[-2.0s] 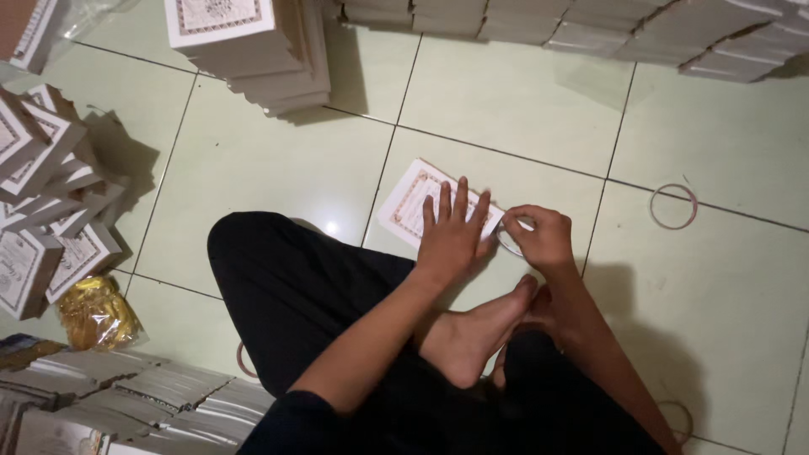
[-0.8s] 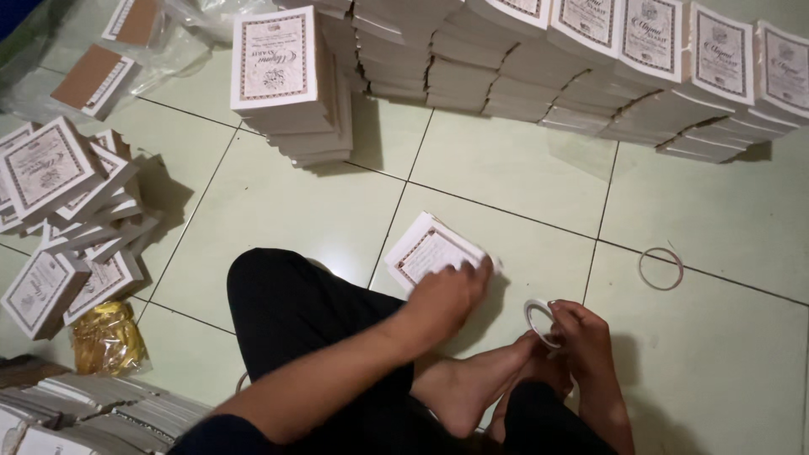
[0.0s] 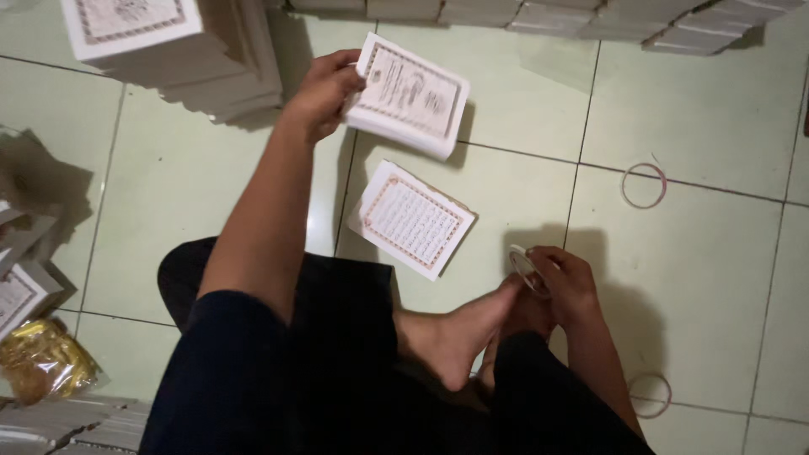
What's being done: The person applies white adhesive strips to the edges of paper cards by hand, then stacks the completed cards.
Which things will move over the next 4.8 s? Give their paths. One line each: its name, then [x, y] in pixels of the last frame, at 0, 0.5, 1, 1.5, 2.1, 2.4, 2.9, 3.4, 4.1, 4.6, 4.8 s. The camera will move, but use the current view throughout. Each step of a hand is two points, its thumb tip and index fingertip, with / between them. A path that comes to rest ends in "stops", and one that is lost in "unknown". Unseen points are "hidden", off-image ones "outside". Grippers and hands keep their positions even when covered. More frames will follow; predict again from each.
white adhesive tape roll: [528, 272] [524, 258] [514, 261] [492, 276] [479, 288] [483, 276] [484, 272] [487, 272] [487, 270] [486, 264] [489, 261]
white booklet with ornate border: [415, 220] [422, 230] [417, 250] stops
left hand: [361, 85]/[372, 59] [432, 188]/[427, 185] [431, 210]/[424, 212] [479, 276]/[474, 251] [481, 310]/[482, 264] [446, 265]/[444, 251] [396, 202]/[394, 196] [391, 193]/[389, 189] [389, 192]/[387, 189] [422, 227]/[439, 213] [420, 224]/[427, 219]
right hand: [533, 255]/[529, 255] [511, 251]/[517, 242] [504, 258]/[501, 248] [478, 291]/[467, 267] [477, 305]/[476, 265] [477, 280]/[482, 272] [471, 259]/[475, 257] [476, 245]/[476, 247] [476, 243]/[479, 245] [473, 252]/[473, 251] [478, 255]/[475, 251]

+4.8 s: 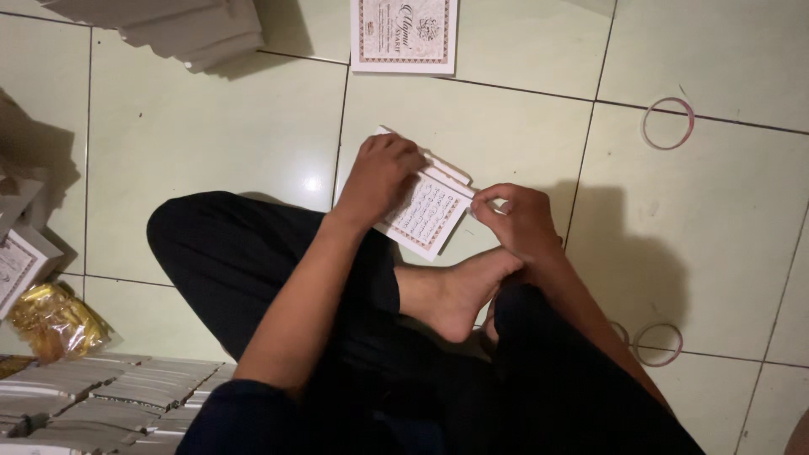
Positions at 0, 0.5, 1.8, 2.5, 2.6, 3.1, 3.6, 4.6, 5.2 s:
white adhesive tape roll: [490, 212] [498, 216] [491, 226] [489, 226] [488, 225] [488, 225] [489, 226] [489, 225] [514, 210]
left hand: [416, 176]/[423, 170] [384, 188]/[389, 187] [376, 145]/[379, 135] [384, 145]/[376, 128] [384, 145]/[377, 128] [381, 145]/[376, 130] [385, 144]/[379, 134] [448, 190]/[390, 144] [463, 215]/[434, 155]
right hand: [478, 206]/[476, 202] [484, 214]/[481, 206] [477, 197]/[478, 196] [471, 194]/[480, 194] [472, 195]/[481, 197] [473, 197]/[480, 196] [475, 194]/[482, 194] [472, 199]/[476, 197] [504, 184]/[504, 182]

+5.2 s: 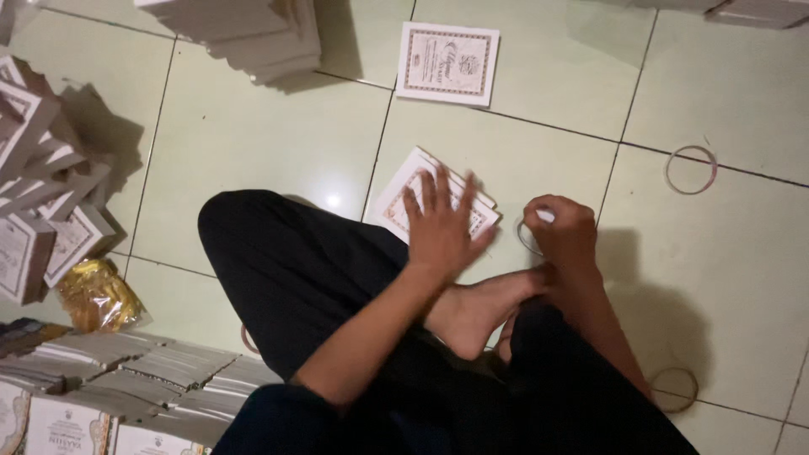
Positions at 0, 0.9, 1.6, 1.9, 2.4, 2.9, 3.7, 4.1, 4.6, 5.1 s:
white adhesive tape roll: [538, 234] [561, 236] [541, 222] [520, 231] [501, 247] [514, 240] [513, 244] stops
white booklet with ornate border: [434, 210] [482, 75] [455, 65] [449, 73] stops
left hand: [490, 232]/[469, 173] [426, 62]/[450, 19] [462, 93]/[445, 37] [489, 230]/[486, 200] [492, 250]/[492, 222] [493, 246]/[498, 232] [415, 153]/[416, 148] stops
right hand: [531, 207]/[531, 206] [568, 216]/[561, 216] [539, 218]/[536, 216] [503, 227]/[499, 219] [486, 250]/[479, 235] [505, 259]/[510, 224] [509, 215]/[508, 216] stops

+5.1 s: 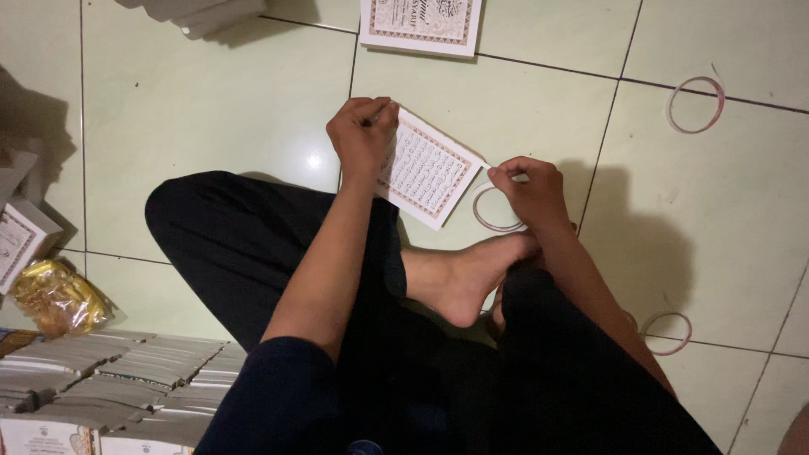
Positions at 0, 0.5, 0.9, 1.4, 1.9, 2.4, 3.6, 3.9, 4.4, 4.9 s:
white adhesive tape roll: [498, 207] [498, 209] [495, 207] [509, 199] [533, 193] [533, 200] [523, 178] [535, 171] [523, 209] [502, 208]
white booklet with ornate border: [418, 166] [418, 166] [418, 166] [418, 166] [409, 165] [407, 182] outside stops
left hand: [392, 106]/[390, 101] [394, 109]/[390, 102] [432, 143]/[432, 124] [453, 170]/[444, 136] [456, 186]/[447, 130] [448, 214]/[466, 186] [499, 181]/[503, 158] [517, 177]/[517, 156] [502, 201]/[499, 177] [466, 179]/[467, 162]
right hand: [492, 171]/[496, 173] [483, 169]/[494, 174] [482, 168]/[491, 171] [483, 168]/[493, 167] [521, 158]/[528, 161] [544, 164]/[544, 169] [502, 181]/[509, 172] [524, 179]/[521, 163] [505, 213]/[503, 204] [491, 190]/[500, 172]

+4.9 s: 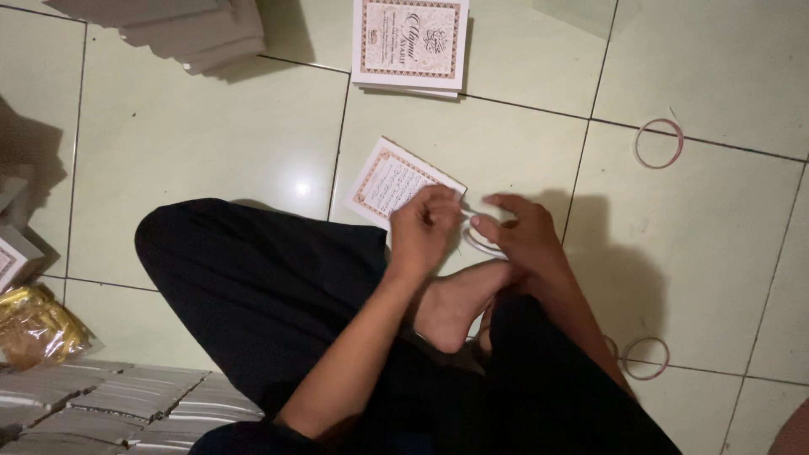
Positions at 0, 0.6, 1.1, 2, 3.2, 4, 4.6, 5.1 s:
white adhesive tape roll: [488, 238] [488, 233] [490, 237] [486, 237] [485, 237] [489, 230] [489, 227] [506, 224]
left hand: [454, 210]/[455, 194] [385, 147]/[379, 134] [383, 148]/[377, 133] [380, 144]/[371, 127] [383, 141]/[383, 132] [460, 188]/[409, 144] [458, 190]/[420, 156] [459, 189]/[420, 154]
right hand: [477, 220]/[485, 203] [474, 202]/[476, 202] [481, 204]/[484, 203] [479, 202]/[480, 202] [478, 202]/[479, 201] [473, 198]/[480, 196] [472, 198]/[472, 195] [498, 190]/[499, 194]

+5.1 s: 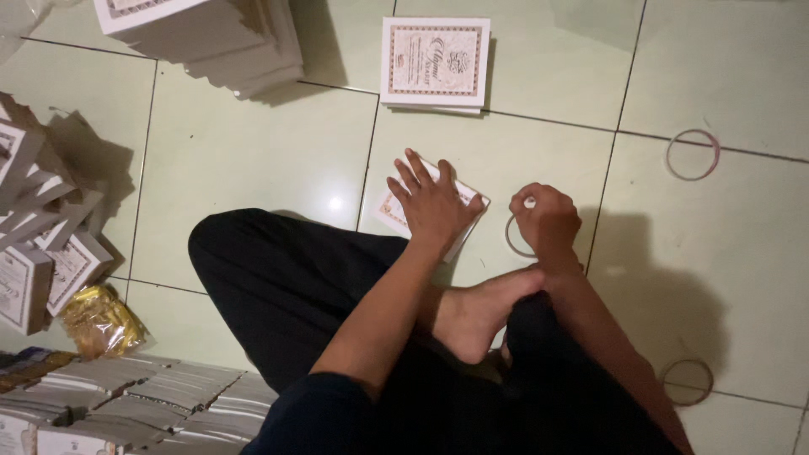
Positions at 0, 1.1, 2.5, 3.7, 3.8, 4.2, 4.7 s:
white adhesive tape roll: [528, 234] [549, 232] [545, 236] [534, 225] [531, 228] [506, 241] [503, 265]
white booklet with ornate border: [431, 207] [430, 187] [422, 64] [409, 70] stops
left hand: [479, 199]/[441, 166] [410, 157]/[431, 153] [378, 16]/[374, 22] [315, 211]/[309, 185] [272, 230]/[261, 212] [273, 245]/[245, 218] [275, 243]/[250, 219]
right hand: [519, 200]/[521, 204] [569, 202]/[569, 202] [567, 210]/[564, 208] [540, 188]/[539, 193] [532, 191]/[533, 193] [493, 221]/[492, 214] [480, 261]/[473, 253]

